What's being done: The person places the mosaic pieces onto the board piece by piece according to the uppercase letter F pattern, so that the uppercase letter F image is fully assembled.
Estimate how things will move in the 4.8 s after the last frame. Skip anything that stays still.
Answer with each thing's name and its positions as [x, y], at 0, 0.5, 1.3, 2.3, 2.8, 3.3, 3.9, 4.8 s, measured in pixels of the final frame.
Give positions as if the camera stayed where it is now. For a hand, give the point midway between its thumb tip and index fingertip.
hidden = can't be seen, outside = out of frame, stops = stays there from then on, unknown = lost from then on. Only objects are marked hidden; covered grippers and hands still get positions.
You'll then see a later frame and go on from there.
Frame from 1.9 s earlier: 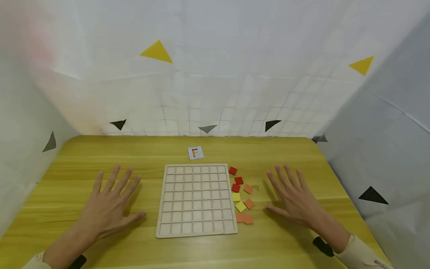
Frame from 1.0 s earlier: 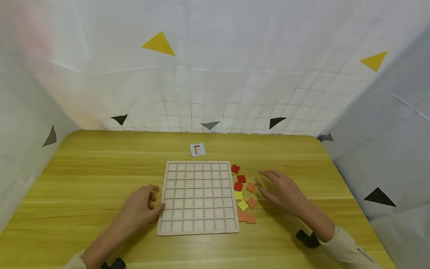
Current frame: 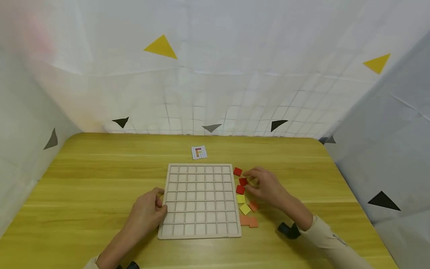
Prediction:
red square mosaic tile: [243, 182] [243, 182] [244, 181] [245, 179] [237, 178] [231, 178] [222, 179] [213, 179]
right hand: [249, 182] [247, 184] [248, 183] [248, 182] [240, 180] [233, 180] [225, 181] [215, 182]

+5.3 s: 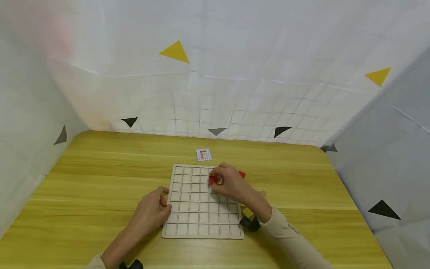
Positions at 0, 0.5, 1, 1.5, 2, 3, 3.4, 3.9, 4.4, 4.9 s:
red square mosaic tile: [213, 180] [208, 179] [204, 179] [200, 178] [197, 179] stops
right hand: [216, 182] [211, 181] [207, 181] [204, 180] [201, 179] [198, 179] [199, 180] [206, 177] [224, 174] [240, 175]

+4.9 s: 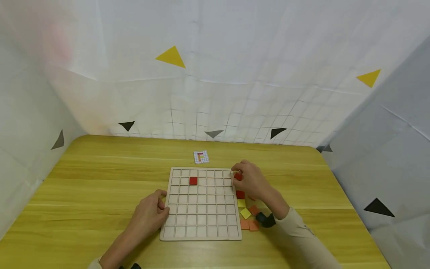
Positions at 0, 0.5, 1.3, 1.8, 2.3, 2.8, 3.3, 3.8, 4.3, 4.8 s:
red square mosaic tile: [239, 176] [239, 176] [238, 177] [238, 177] [237, 175] [235, 176] [230, 176] [224, 176] [217, 176] [213, 177]
right hand: [237, 176] [243, 179] [241, 178] [241, 179] [240, 178] [238, 177] [232, 178] [227, 178] [220, 179] [216, 179]

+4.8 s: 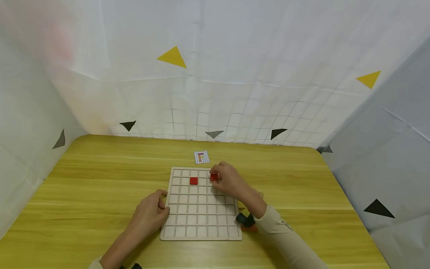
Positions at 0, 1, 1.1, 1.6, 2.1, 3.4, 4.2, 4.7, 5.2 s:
red square mosaic tile: [214, 177] [206, 180] [205, 180] stops
right hand: [217, 179] [208, 181] [208, 181] [206, 182] [206, 183] [223, 179] [235, 183] [240, 187] [241, 192]

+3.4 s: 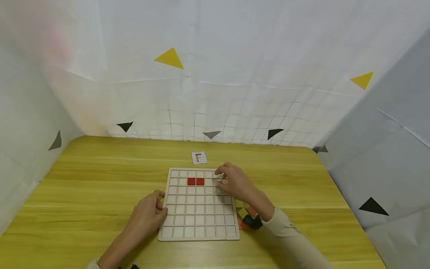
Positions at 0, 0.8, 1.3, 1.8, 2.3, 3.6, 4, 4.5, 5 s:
red square mosaic tile: hidden [238, 196] [238, 196] [238, 196] [239, 194] [238, 190] [238, 190] [238, 186] [234, 185]
right hand: [221, 179] [232, 182] [237, 187] [239, 192] [240, 194] [239, 192] [240, 192] [240, 189] [236, 187]

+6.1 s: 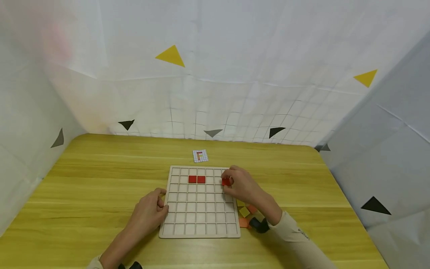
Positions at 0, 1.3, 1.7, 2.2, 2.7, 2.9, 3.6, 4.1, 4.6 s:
red square mosaic tile: [226, 182] [217, 180] [214, 179] [213, 178] [212, 178] stops
right hand: [228, 184] [218, 181] [216, 180] [214, 180] [213, 180] [213, 180] [212, 181] [219, 177] [229, 176]

